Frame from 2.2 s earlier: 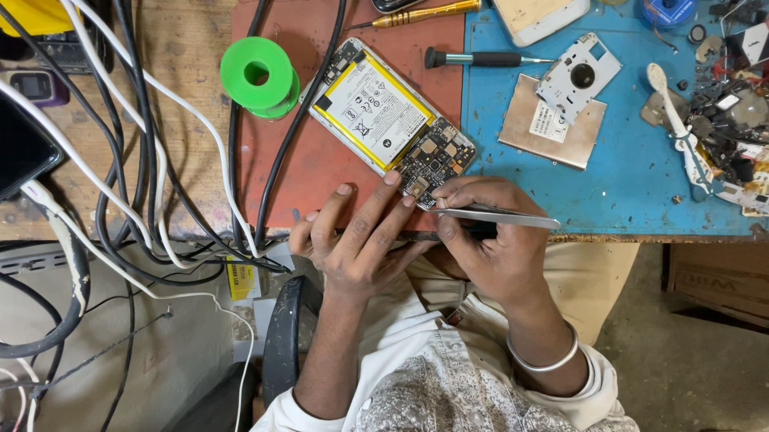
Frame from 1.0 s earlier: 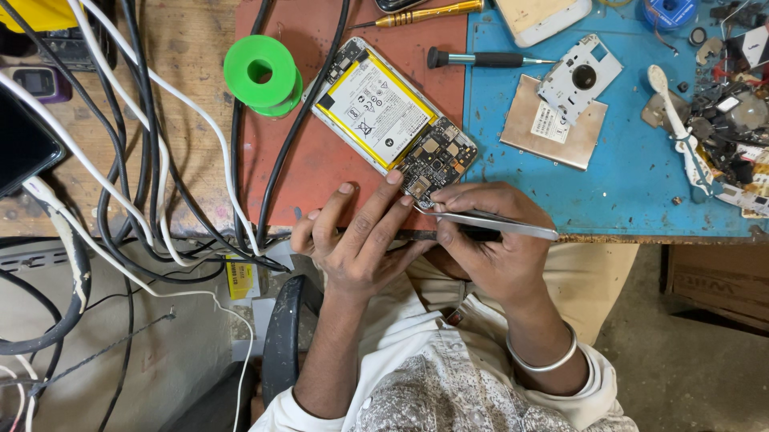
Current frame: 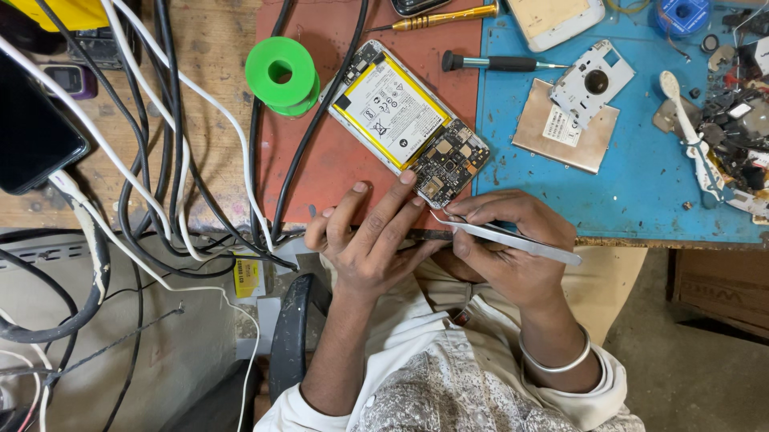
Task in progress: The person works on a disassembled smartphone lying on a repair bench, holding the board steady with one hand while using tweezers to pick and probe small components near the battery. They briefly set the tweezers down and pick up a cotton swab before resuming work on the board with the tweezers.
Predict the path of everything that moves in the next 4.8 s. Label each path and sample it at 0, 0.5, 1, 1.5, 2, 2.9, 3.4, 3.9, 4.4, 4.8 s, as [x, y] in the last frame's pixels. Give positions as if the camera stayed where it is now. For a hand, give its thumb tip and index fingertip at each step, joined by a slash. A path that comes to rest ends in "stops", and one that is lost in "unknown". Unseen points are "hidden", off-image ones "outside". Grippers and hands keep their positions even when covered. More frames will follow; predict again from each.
curved metal tweezers: [509, 240] [503, 244] [504, 246] [498, 244] [504, 248] [508, 252] [547, 238] stops
right hand: [452, 226]/[476, 215] [447, 227]/[470, 217] [448, 228]/[467, 216] [446, 222]/[465, 212] [450, 233]/[470, 222] [448, 236]/[473, 226] [480, 226]/[504, 208] stops

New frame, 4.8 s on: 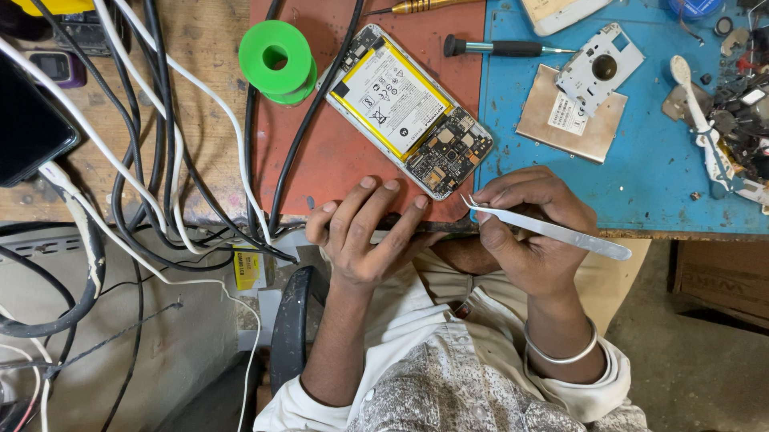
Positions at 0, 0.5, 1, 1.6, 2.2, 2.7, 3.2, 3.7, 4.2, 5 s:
curved metal tweezers: [547, 229] [547, 231] [527, 234] [503, 222] stops
left hand: [440, 227]/[421, 205] [441, 225]/[401, 209] [446, 223]/[429, 195] [446, 220]/[427, 190] [444, 219]/[423, 190] stops
right hand: [480, 214]/[502, 201] [485, 199]/[502, 192] [488, 212]/[491, 191] [472, 204]/[490, 187] [467, 208]/[486, 194] [463, 206]/[484, 193] [459, 213]/[483, 196] stops

